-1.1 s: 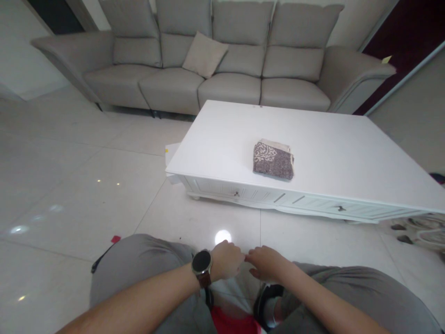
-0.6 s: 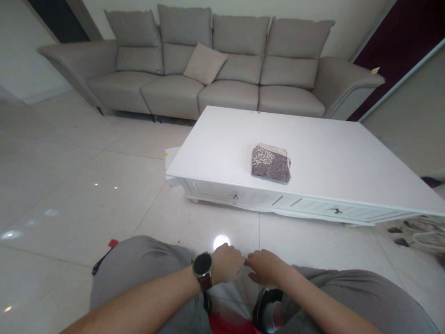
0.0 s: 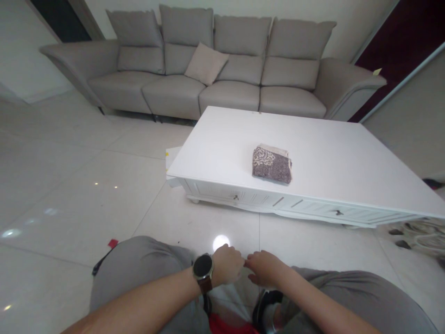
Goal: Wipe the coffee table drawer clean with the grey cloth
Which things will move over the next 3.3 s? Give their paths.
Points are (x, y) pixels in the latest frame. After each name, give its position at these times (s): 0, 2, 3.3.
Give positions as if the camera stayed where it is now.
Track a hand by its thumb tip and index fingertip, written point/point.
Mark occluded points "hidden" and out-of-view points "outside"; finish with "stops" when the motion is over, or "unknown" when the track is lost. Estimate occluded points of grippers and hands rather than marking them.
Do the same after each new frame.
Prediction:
wooden drawer with white front: (231, 197) (232, 198) (235, 209)
left hand: (241, 275)/(236, 270) (238, 217)/(238, 204) (241, 248)/(241, 247)
right hand: (250, 278)/(245, 268) (265, 220)/(262, 207) (260, 230)/(259, 227)

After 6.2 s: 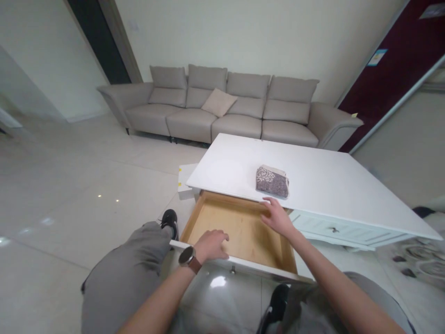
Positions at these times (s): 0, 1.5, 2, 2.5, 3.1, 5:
grey patterned cloth: (272, 181) (268, 219) (236, 210) (225, 210) (264, 222) (220, 211)
left hand: (230, 258)/(228, 244) (243, 268)/(242, 263) (242, 267)/(242, 263) (241, 267)/(242, 262) (241, 268)/(241, 262) (240, 264)/(241, 260)
right hand: (263, 215)/(258, 205) (269, 226)/(262, 220) (230, 220)/(227, 212) (229, 219)/(225, 212) (260, 234)/(260, 225) (219, 224)/(216, 210)

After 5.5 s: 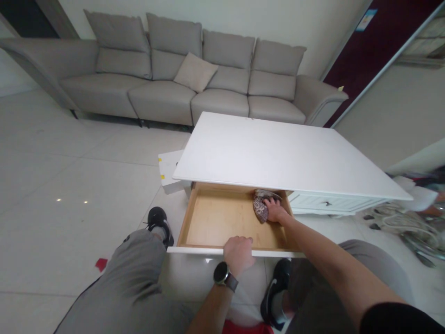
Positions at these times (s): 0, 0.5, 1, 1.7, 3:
grey patterned cloth: (265, 203) (265, 206) (264, 205) (265, 206) (268, 223)
right hand: (263, 215)/(263, 201) (263, 219)/(262, 202) (263, 219)/(262, 202) (262, 219)/(262, 202) (267, 244)/(263, 219)

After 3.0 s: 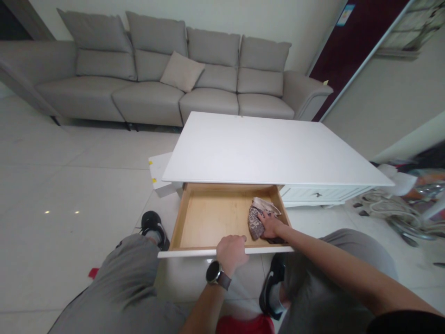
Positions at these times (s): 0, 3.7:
grey patterned cloth: (262, 218) (196, 226)
right hand: (261, 238)/(257, 215) (194, 250)/(185, 233)

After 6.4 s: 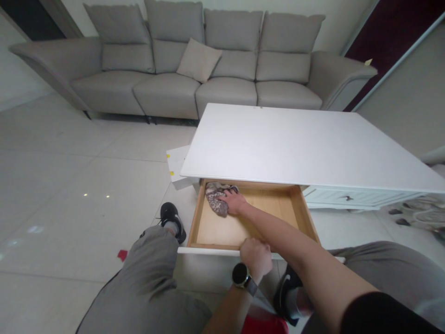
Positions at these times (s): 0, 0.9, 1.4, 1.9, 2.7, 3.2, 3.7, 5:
grey patterned cloth: (220, 197) (279, 204) (280, 212) (280, 217) (311, 227) (311, 227) (311, 227) (217, 208)
wooden drawer with white front: (252, 218) (250, 216) (250, 216) (246, 218) (244, 220) (241, 221) (242, 220) (247, 218)
left hand: (267, 256)/(269, 255) (265, 255)/(266, 252) (265, 256)/(267, 253) (265, 255)/(266, 252) (265, 255)/(266, 251) (265, 254)/(266, 247) (265, 255)/(267, 250) (270, 254)/(265, 246)
right hand: (225, 210)/(217, 199) (277, 218)/(272, 199) (284, 233)/(273, 208) (277, 236)/(272, 213) (303, 220)/(303, 221) (329, 246)/(323, 241) (300, 218)/(299, 218) (218, 229)/(208, 211)

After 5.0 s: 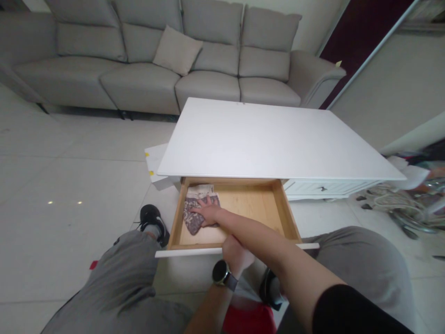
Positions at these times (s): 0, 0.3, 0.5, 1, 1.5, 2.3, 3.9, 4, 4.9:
grey patterned cloth: (200, 207) (211, 202) (238, 196) (262, 199) (262, 200) (262, 200) (262, 200) (261, 202) (197, 217)
left hand: (252, 247)/(249, 240) (250, 249)/(249, 246) (249, 249)/(250, 246) (249, 250)/(250, 245) (249, 251)/(250, 245) (249, 250)/(249, 244) (222, 254)/(224, 255) (226, 256)/(232, 246) (255, 265)/(259, 253)
right hand: (202, 228)/(191, 210) (214, 213)/(206, 203) (244, 208)/(236, 195) (265, 217)/(257, 195) (264, 218)/(257, 196) (263, 219)/(257, 196) (261, 219)/(257, 200) (261, 221)/(254, 203) (189, 236)/(190, 222)

